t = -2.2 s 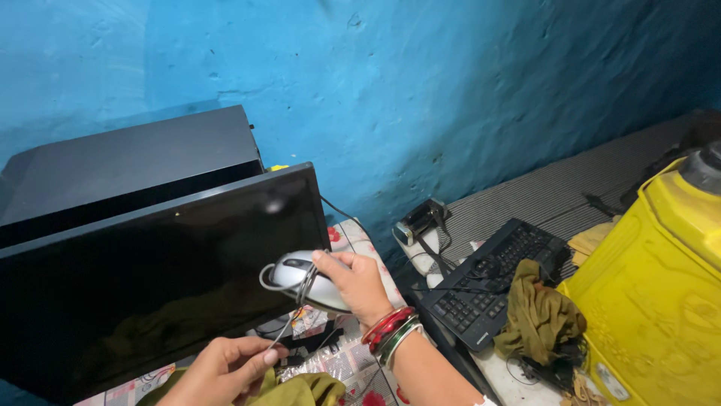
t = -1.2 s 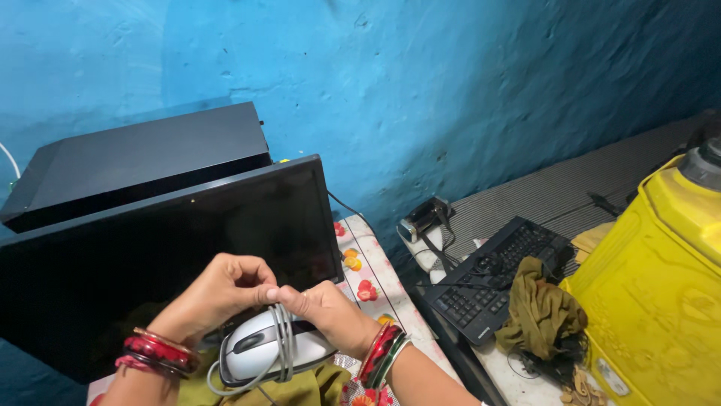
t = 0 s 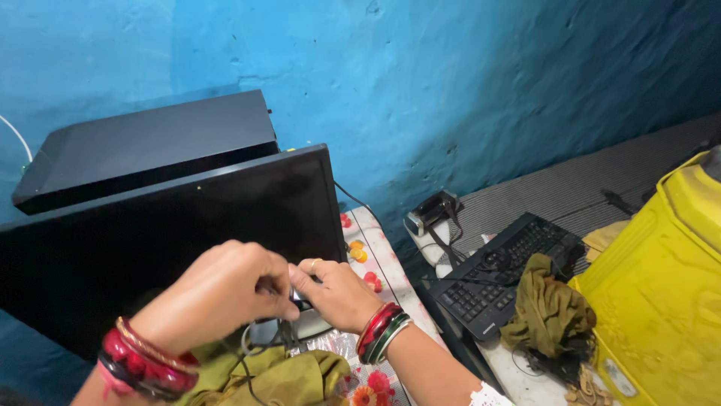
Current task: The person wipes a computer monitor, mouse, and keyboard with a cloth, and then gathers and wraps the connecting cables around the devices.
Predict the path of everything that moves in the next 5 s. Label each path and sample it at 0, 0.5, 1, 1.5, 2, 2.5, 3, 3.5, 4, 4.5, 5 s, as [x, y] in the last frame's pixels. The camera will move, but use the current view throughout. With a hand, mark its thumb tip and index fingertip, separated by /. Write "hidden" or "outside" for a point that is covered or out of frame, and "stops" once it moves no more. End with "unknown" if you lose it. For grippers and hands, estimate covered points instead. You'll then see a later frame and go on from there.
silver wired mouse: [287, 325] [276, 325] [287, 315] [297, 263] [295, 210] [287, 225] [281, 214] [299, 195] [297, 207] [298, 246] [295, 235]
left hand: [296, 312]/[283, 295] [283, 272]/[272, 274] [266, 297]/[282, 283] [282, 302]/[293, 304] [277, 280]/[274, 284] [256, 195]/[252, 191] [259, 171]/[267, 182] [287, 219]/[297, 234] [279, 264]/[271, 267] [288, 235]/[272, 223] [278, 210]/[278, 212]
right hand: [290, 273]/[293, 286] [290, 273]/[287, 295] [297, 275]/[288, 263] [311, 225]/[294, 240] [305, 175]/[295, 185] [282, 188]/[277, 199] [292, 164]/[270, 168] [312, 147]/[286, 170] [307, 169]/[302, 175] [294, 213]/[293, 215] [310, 183]/[282, 192]

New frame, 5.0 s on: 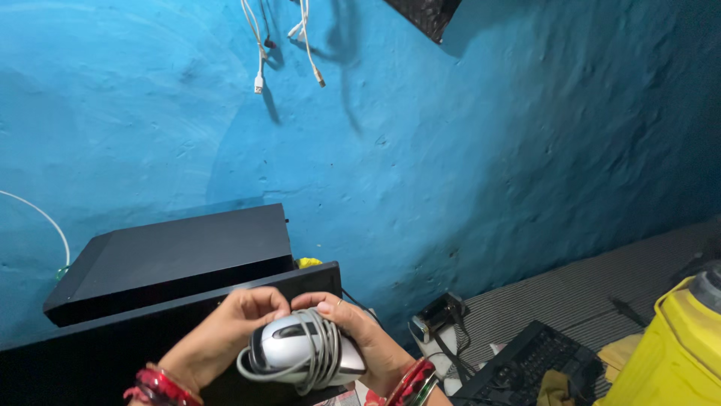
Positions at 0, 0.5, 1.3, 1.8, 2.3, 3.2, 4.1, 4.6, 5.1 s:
silver wired mouse: [304, 348] [331, 313] [326, 333] [320, 334] [310, 341] [319, 340] [312, 349] [303, 348] [289, 349]
left hand: [290, 321]/[289, 322] [297, 354]/[302, 327] [277, 337]/[284, 334] [260, 347]/[281, 329] [252, 324]/[265, 320] [262, 337]/[271, 328] [262, 345]/[268, 332] [255, 354]/[257, 326] [240, 339]/[246, 324]
right hand: [323, 300]/[295, 303] [356, 284]/[334, 288] [349, 298]/[321, 304] [341, 303]/[316, 307] [326, 313]/[312, 311] [338, 313]/[322, 311] [326, 328]/[315, 318] [315, 327]/[307, 315] [304, 333]/[299, 316]

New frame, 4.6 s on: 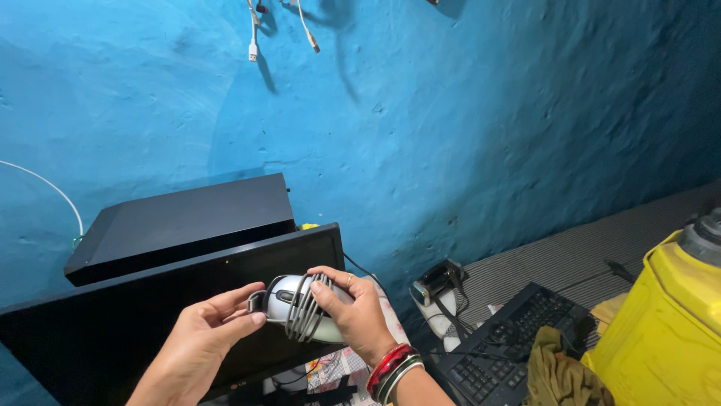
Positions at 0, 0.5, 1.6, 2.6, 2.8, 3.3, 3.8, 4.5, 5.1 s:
silver wired mouse: [304, 308] [291, 309] [313, 300] [324, 337] [343, 378] [345, 394] [334, 387] [331, 383] hidden
left hand: [259, 314]/[260, 291] [244, 301]/[249, 288] [256, 285]/[267, 275] [289, 310]/[288, 306] [328, 367]/[320, 352] outside [342, 386]/[324, 389] [332, 368]/[336, 379] [405, 325]/[411, 335]
right hand: [315, 287]/[307, 277] [304, 293]/[299, 278] [332, 274]/[315, 275] [330, 313]/[325, 314] [333, 345]/[333, 359] [384, 362]/[377, 371] [356, 385]/[350, 390] [371, 364]/[364, 361] [441, 350]/[433, 344]

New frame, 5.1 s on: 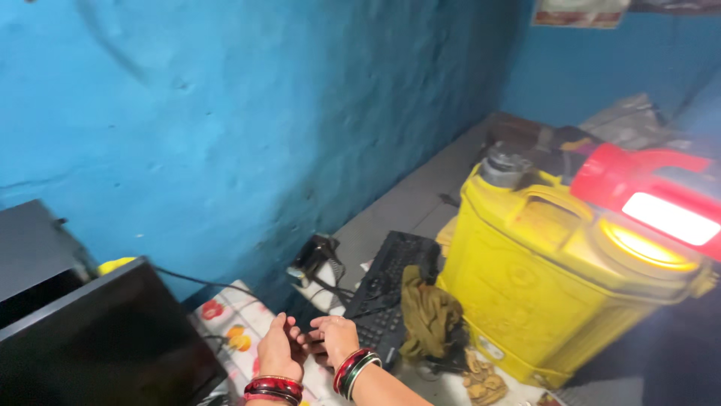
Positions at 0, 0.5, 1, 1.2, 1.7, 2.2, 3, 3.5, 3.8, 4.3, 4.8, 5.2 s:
black keyboard: [386, 293] [386, 293] [386, 293] [386, 293] [386, 293] [386, 293] [386, 293] [381, 281] [377, 283] [376, 284] [380, 271] [348, 227]
olive cloth with orange stains: [428, 316] [428, 316] [413, 306] [405, 298] [396, 299] [395, 315] [431, 333] [436, 324] [455, 323] stops
coiled black keyboard cable: [377, 284] [377, 284] [377, 284] [377, 284] [377, 284] [377, 284] [378, 279] [358, 289] [357, 291] [358, 288] [362, 270] [331, 223]
left hand: [282, 314]/[289, 322] [360, 278]/[369, 283] [423, 319]/[408, 294] [427, 336]/[420, 319] [360, 272]/[367, 270] [364, 320]/[363, 306] [378, 298]/[367, 296] [350, 299]/[335, 296] [351, 299]/[335, 301] [346, 297]/[329, 297] [346, 280]/[336, 279] [309, 240]/[305, 241]
right hand: [322, 324]/[314, 321] [391, 284]/[385, 285] [413, 278]/[409, 280] [425, 280]/[421, 282] [423, 245]/[417, 255] [394, 301]/[399, 294] [447, 335]/[446, 313] [426, 322]/[416, 287] [397, 309]/[382, 289] [390, 314]/[380, 291] [394, 300]/[386, 270] [377, 235]/[396, 231]

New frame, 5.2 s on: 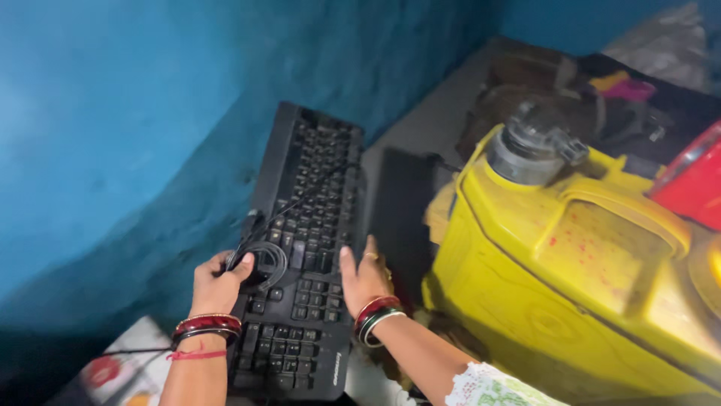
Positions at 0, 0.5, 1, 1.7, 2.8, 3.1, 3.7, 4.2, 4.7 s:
black keyboard: [299, 248] [240, 285] outside outside outside outside outside outside outside
coiled black keyboard cable: [261, 263] [112, 373] outside outside hidden hidden hidden outside outside
left hand: [250, 258]/[247, 256] [143, 303]/[152, 299] outside outside outside outside outside outside outside
right hand: [345, 252]/[373, 239] [330, 207]/[325, 239] [299, 305]/[278, 326] outside outside outside outside outside outside

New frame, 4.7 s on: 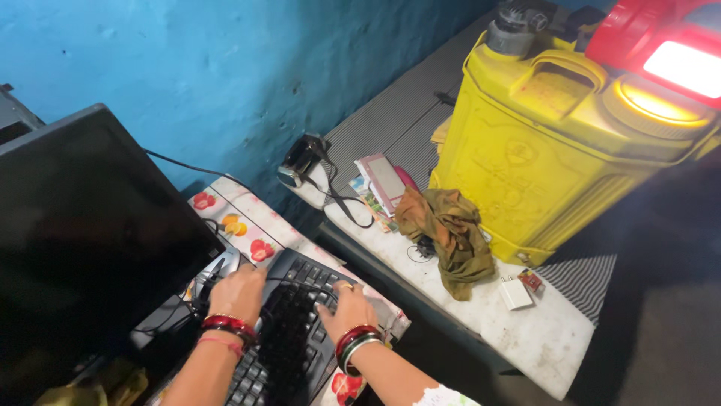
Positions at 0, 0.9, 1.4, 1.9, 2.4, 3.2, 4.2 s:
black keyboard: [287, 333] [272, 333] stops
coiled black keyboard cable: [254, 293] [203, 292] [181, 259] [255, 197] [264, 196] [247, 218] [265, 195]
left hand: [251, 284]/[258, 277] [229, 309]/[212, 315] [190, 271]/[184, 291] [266, 229]/[255, 232] [262, 233]/[249, 230] [237, 317]/[217, 314] [207, 233]/[225, 243]
right hand: [322, 309]/[336, 290] [286, 299]/[292, 293] [278, 287]/[289, 286] [322, 266]/[322, 258] [324, 274]/[331, 269] [289, 279]/[282, 243] [275, 202]/[278, 214]

